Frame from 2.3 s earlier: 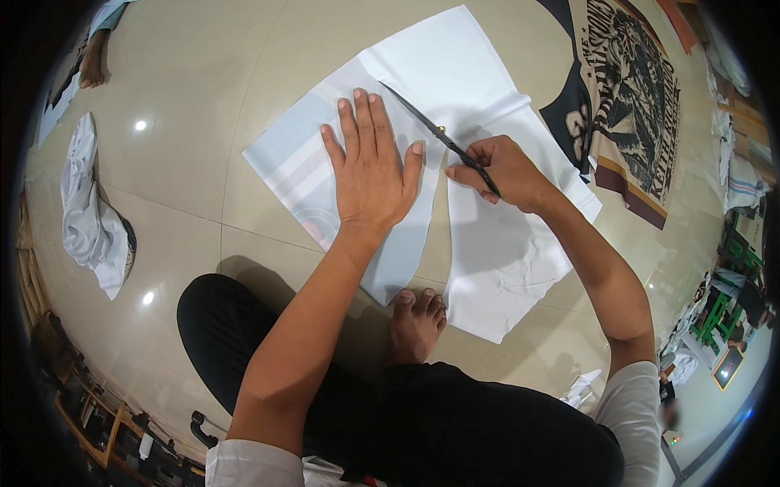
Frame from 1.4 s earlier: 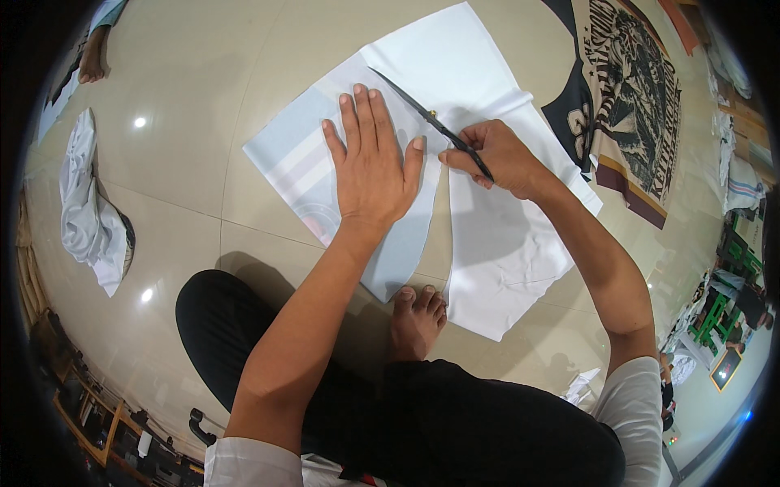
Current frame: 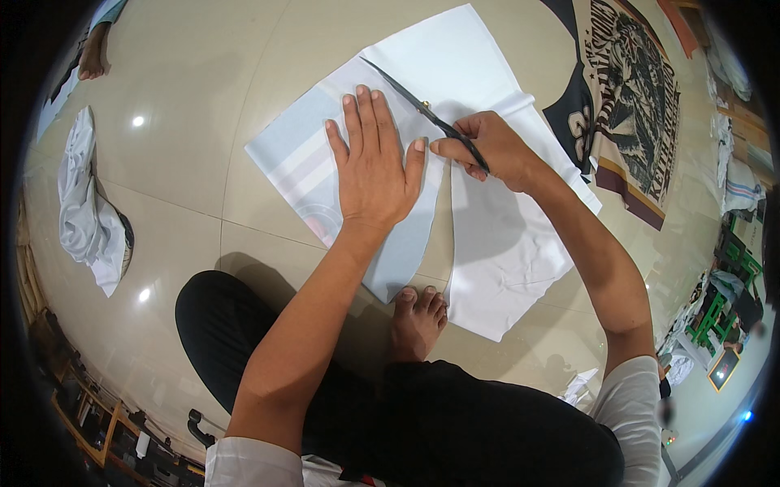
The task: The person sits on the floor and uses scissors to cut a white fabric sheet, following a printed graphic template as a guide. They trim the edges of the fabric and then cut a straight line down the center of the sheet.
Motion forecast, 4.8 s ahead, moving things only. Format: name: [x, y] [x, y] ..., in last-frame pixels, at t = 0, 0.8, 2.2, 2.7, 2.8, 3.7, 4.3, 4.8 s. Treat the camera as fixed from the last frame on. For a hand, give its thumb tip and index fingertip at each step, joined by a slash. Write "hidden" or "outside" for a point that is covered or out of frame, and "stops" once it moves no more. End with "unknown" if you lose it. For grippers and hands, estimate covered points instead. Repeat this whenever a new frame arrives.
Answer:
black scissors: [431, 117] [425, 114] [385, 103] [381, 105] [381, 102] [560, 157] [578, 330] [579, 349]
small pale blue fabric piece: hidden [336, 180] [327, 178] [327, 179] [329, 178] [334, 179] [315, 208] [315, 208]
white fabric offcut: [500, 192] [500, 192] [500, 192] [500, 192] [500, 192] [500, 192] [564, 275] [575, 333]
right hand: [431, 149]/[457, 157] [426, 149]/[448, 156] [403, 153]/[421, 167] [402, 153]/[420, 167] [402, 151]/[421, 164] [497, 186]/[506, 209] [531, 298]/[535, 312] [507, 299]/[529, 291]

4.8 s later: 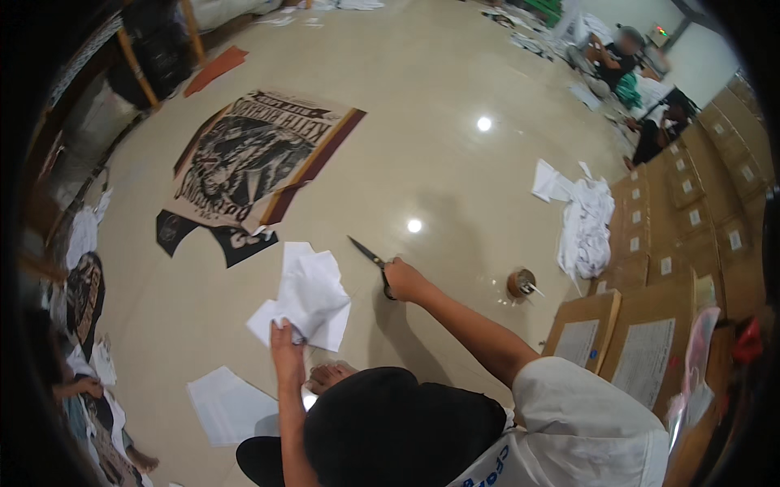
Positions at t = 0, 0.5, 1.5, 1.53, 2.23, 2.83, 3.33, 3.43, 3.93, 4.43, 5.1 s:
black scissors: [377, 261] [339, 291] [339, 291] [339, 291] [362, 260] [397, 257] stops
small pale blue fabric piece: [229, 407] [244, 406] [250, 228] [243, 205] [256, 133] stops
white fabric offcut: [305, 296] [442, 235] hidden hidden hidden hidden hidden hidden hidden hidden hidden
large white sheet with prism print: outside outside outside outside outside [200, 449] [220, 402] [220, 400] [213, 386] [225, 410] [101, 360]
left hand: [288, 319]/[288, 311] [239, 376]/[210, 375] [217, 441]/[210, 441] [219, 450]/[213, 452] outside [213, 346]/[218, 342] [297, 376]/[269, 354] [284, 371]/[258, 353] [188, 391]/[180, 375] [250, 408]/[239, 397] unknown
right hand: [385, 295]/[385, 273] [513, 225]/[513, 212] [209, 199]/[211, 206] [207, 175]/[208, 184] [380, 273]/[383, 253] [365, 307]/[365, 285] [300, 300]/[289, 300] [304, 281]/[288, 283] [293, 232]/[290, 206] [240, 297]/[224, 298] [178, 27]/[153, 29]

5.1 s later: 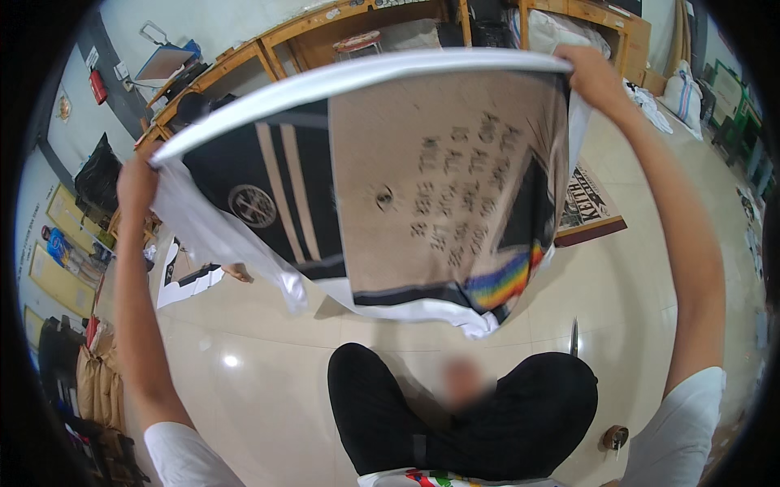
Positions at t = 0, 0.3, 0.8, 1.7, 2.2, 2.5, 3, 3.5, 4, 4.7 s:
large white sheet with prism print: [378, 189] [334, 131] [365, 124] [404, 285] [415, 287] [434, 280] [420, 278] [374, 301] [386, 299] [442, 267]
tan and black Keith Richards printed panel: [587, 205] [587, 205] [587, 205] [587, 205] [587, 205] [542, 163] [559, 163] [562, 174] stops
left hand: [152, 166]/[159, 143] [83, 159]/[86, 139] [75, 194]/[78, 174] [164, 344]/[160, 338] [351, 356]/[345, 335] [374, 346]/[372, 341] [379, 350]/[375, 343] [339, 430]/[329, 404] [303, 391]/[299, 382] [264, 365]/[258, 357]
right hand: [576, 70]/[558, 54] outside [608, 5]/[600, 1] [428, 360]/[413, 373] [500, 255]/[506, 235] [513, 234]/[512, 230] [573, 183]/[581, 181] [501, 363]/[514, 339] [477, 371]/[475, 363] [521, 287]/[519, 284]

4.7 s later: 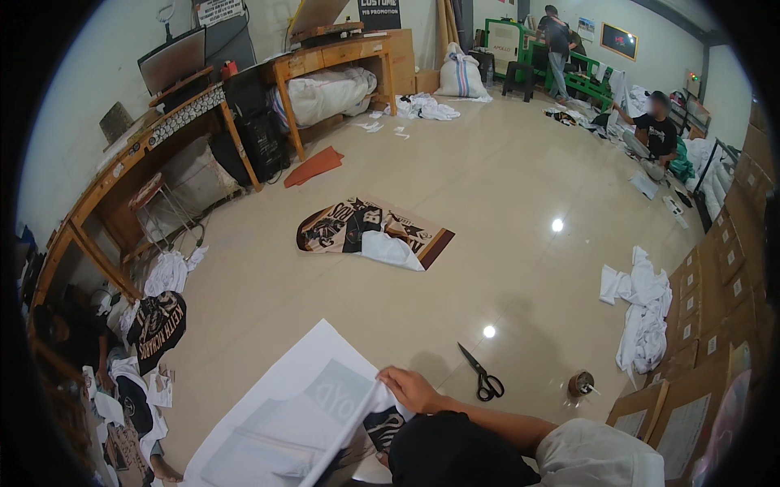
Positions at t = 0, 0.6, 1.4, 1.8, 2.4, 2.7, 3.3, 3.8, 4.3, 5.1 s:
large white sheet with prism print: [299, 420] [311, 480] [316, 480] [320, 481] [197, 377] [202, 368] [316, 404] [330, 414] [330, 414] [337, 409]
right hand: [382, 380]/[380, 377] [442, 388]/[451, 382] [427, 371]/[430, 363] [399, 356]/[401, 359] [330, 154]/[323, 161] [389, 174]/[380, 184] [457, 308]/[462, 311] [406, 310]/[398, 302] [396, 307]/[395, 301] [401, 302]/[398, 295]

